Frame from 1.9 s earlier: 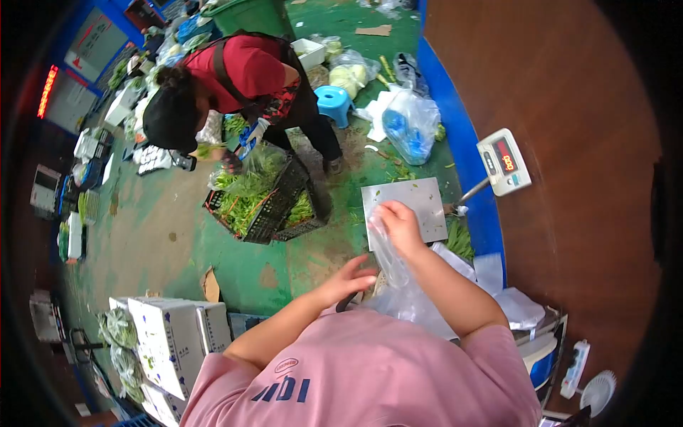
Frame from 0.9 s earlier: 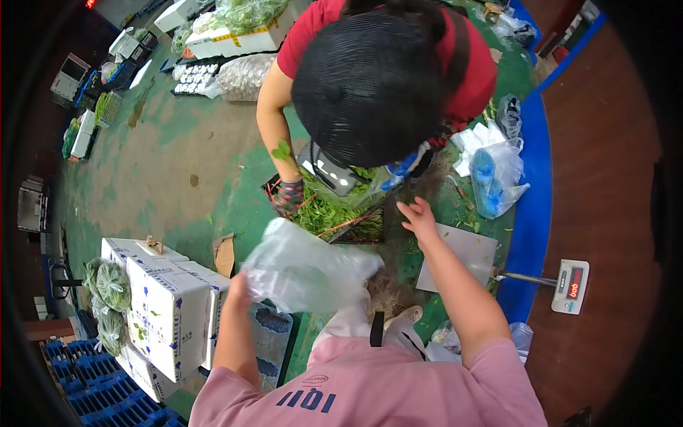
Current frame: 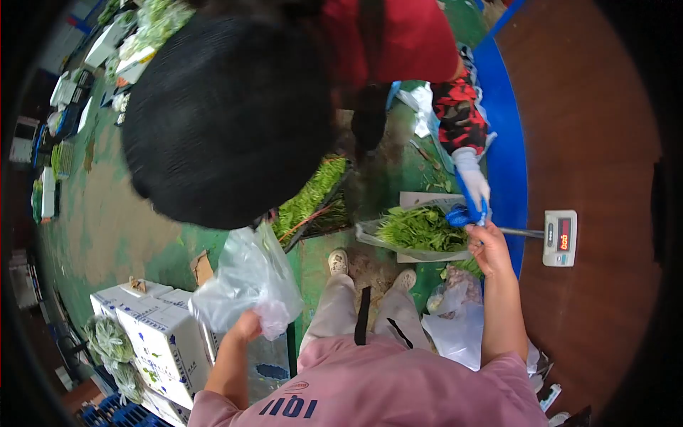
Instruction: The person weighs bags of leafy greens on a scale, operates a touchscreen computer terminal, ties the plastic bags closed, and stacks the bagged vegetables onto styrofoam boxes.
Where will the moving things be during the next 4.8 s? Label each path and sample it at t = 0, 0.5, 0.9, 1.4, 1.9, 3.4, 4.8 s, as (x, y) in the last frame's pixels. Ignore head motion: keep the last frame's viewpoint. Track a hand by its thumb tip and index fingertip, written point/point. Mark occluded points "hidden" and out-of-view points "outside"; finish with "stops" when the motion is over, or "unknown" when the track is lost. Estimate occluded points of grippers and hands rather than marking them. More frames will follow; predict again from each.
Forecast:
large clear plastic bag: (250, 282) (438, 185) (437, 166) (435, 174) (454, 172) stops
small clear bag of leafy greens: (418, 230) (460, 225) (445, 208) (443, 224) (446, 224) (437, 240) (443, 240)
left hand: (265, 306)/(274, 304) (391, 205)/(393, 202) (393, 170)/(392, 166) (394, 182)/(392, 180) (409, 253)/(406, 254) (411, 235)/(411, 237) (437, 234)/(437, 232)
right hand: (472, 227)/(474, 221) (497, 219)/(498, 203) (484, 216)/(484, 212) (468, 226)/(468, 222) (472, 227)/(472, 224) (480, 238)/(477, 239) (484, 240)/(482, 241)

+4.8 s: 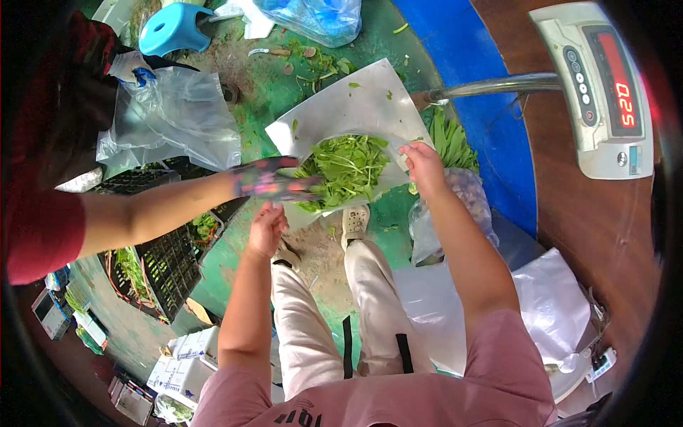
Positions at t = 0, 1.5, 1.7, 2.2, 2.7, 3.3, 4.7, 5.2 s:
small clear bag of leafy greens: (344, 171) (350, 147) (348, 146) (348, 146) (343, 145) (337, 144) (328, 147) (328, 147)
handful of leafy greens: hidden hidden hidden hidden (369, 145) (362, 154) (354, 199) (216, 309)
left hand: (277, 206)/(284, 196) (295, 182)/(281, 179) (290, 190)/(272, 185) (295, 210)/(273, 203) (305, 179)/(308, 180) (300, 186)/(296, 180) (273, 321)/(262, 308) (261, 323)/(250, 310)
right hand: (406, 147)/(404, 151) (417, 155)/(430, 148) (426, 162)/(440, 152) (364, 160)/(384, 139) (372, 160)/(385, 136) (371, 160)/(377, 157) (379, 216)/(380, 201) (269, 340)/(268, 293)

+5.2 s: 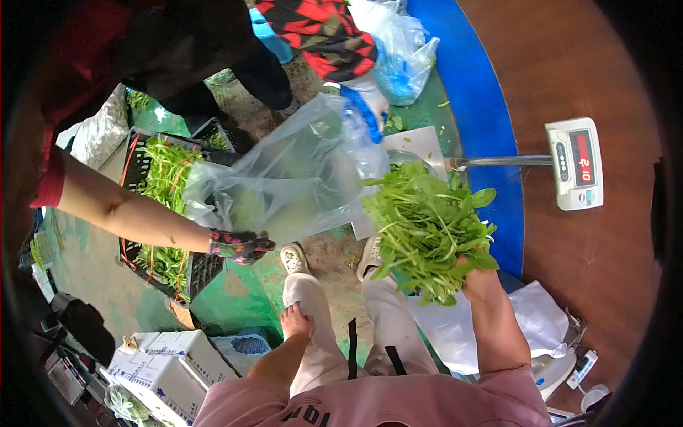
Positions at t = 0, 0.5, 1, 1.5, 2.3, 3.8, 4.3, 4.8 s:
handful of leafy greens: (429, 230) (301, 167) (310, 144) (310, 144) (310, 144) hidden hidden hidden
handful of leafy greens: hidden hidden hidden (410, 177) (433, 191) hidden hidden hidden
left hand: (306, 317)/(295, 304) (306, 321)/(298, 308) (315, 317)/(309, 307) (320, 319)/(315, 311) (312, 308)/(307, 305) (311, 302)/(308, 294) (309, 331)/(306, 324) (411, 393)/(412, 386)
right hand: (447, 257)/(447, 228) (301, 183)/(305, 186) (401, 194)/(400, 190) (401, 173)/(413, 167) (456, 201)/(461, 196) (412, 324)/(413, 321) outside outside

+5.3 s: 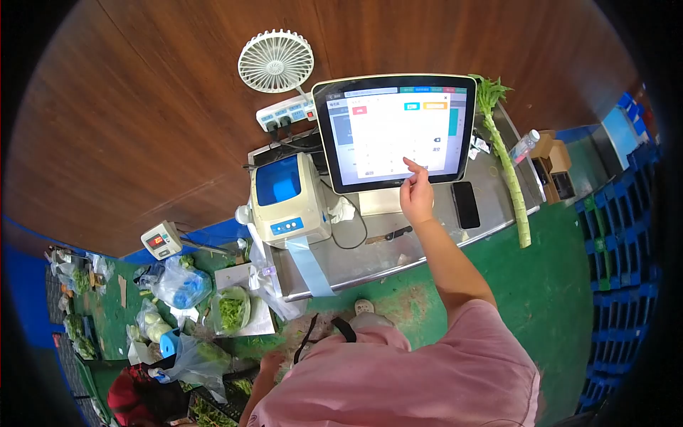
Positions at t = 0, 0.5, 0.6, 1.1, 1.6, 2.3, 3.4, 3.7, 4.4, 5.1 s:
small clear bag of leafy greens: (231, 311) (231, 311) (231, 311) (231, 311) (231, 311) (206, 328) (317, 386) (373, 349) (410, 252) (416, 246)
left hand: (281, 360)/(281, 353) (281, 359)/(279, 355) (279, 359)/(278, 356) (266, 363)/(264, 360) (228, 338)/(229, 346) (189, 334)/(192, 335) outside/(264, 425) (333, 406)/(314, 397) (370, 277)/(377, 288) (404, 277)/(400, 280)
right hand: (409, 182)/(411, 166) (417, 192)/(421, 181) (423, 195)/(427, 183) (278, 284)/(270, 278) (240, 282)/(241, 269) (236, 287)/(237, 270) (349, 377)/(336, 385) (458, 350)/(438, 366) (459, 216)/(463, 214) (459, 223)/(462, 220)

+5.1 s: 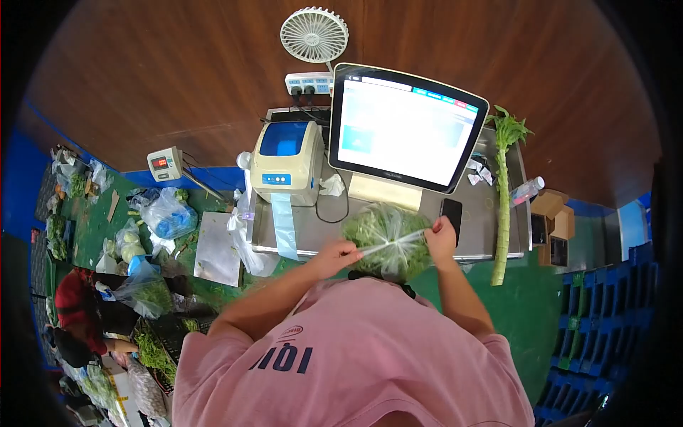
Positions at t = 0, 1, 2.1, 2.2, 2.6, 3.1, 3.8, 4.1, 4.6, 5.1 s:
small clear bag of leafy greens: (388, 241) (386, 246) (393, 248) (392, 247) (392, 244) (343, 329) outside outside outside outside
small white printed label: hidden (280, 197) (345, 222) (346, 222) (355, 261) (385, 416) hidden hidden hidden hidden
left hand: (360, 256)/(356, 259) (274, 200)/(268, 200) (335, 233)/(340, 222) (340, 221)/(342, 207) (361, 269)/(340, 253) (393, 406)/(353, 417) outside unknown
right hand: (433, 231)/(437, 229) (395, 244)/(396, 239) (411, 238)/(408, 237) (411, 240)/(406, 237) (422, 226)/(410, 232) (395, 420)/(392, 410) outside (352, 416)/(349, 413) (238, 368)/(243, 368) (197, 326)/(201, 322)

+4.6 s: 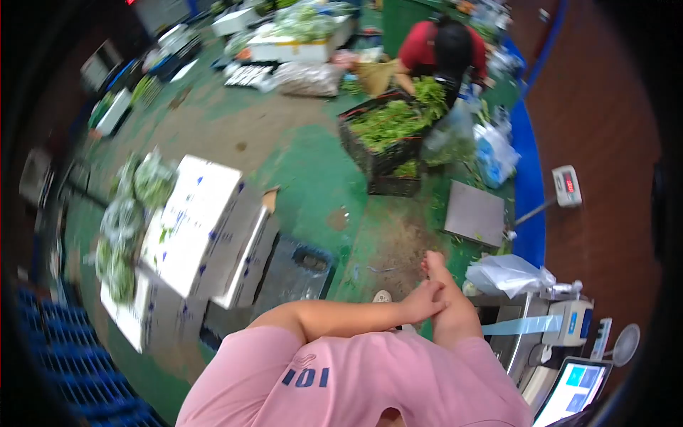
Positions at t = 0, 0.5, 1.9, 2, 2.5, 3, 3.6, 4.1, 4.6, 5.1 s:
large clear plastic bag: (450, 139) (450, 139) (453, 149) (453, 152) (454, 162) (455, 152) (474, 174) (485, 193) (484, 203) (484, 205)
left hand: (447, 308)/(444, 288) (481, 187)/(482, 195) (429, 145)/(427, 143) (426, 147)/(425, 146) (423, 146)/(429, 147) (426, 140)/(431, 136) (446, 147)/(452, 149) (470, 176)/(473, 178) (475, 180)/(474, 182) (474, 189)/(472, 193)
right hand: (428, 253)/(424, 257) (459, 208)/(460, 211) (486, 133)/(486, 131) (488, 137)/(489, 134) (490, 148)/(491, 147) (497, 137)/(496, 139) (510, 160)/(511, 164) (521, 193)/(519, 195) (509, 213)/(507, 216) (514, 211)/(515, 214)

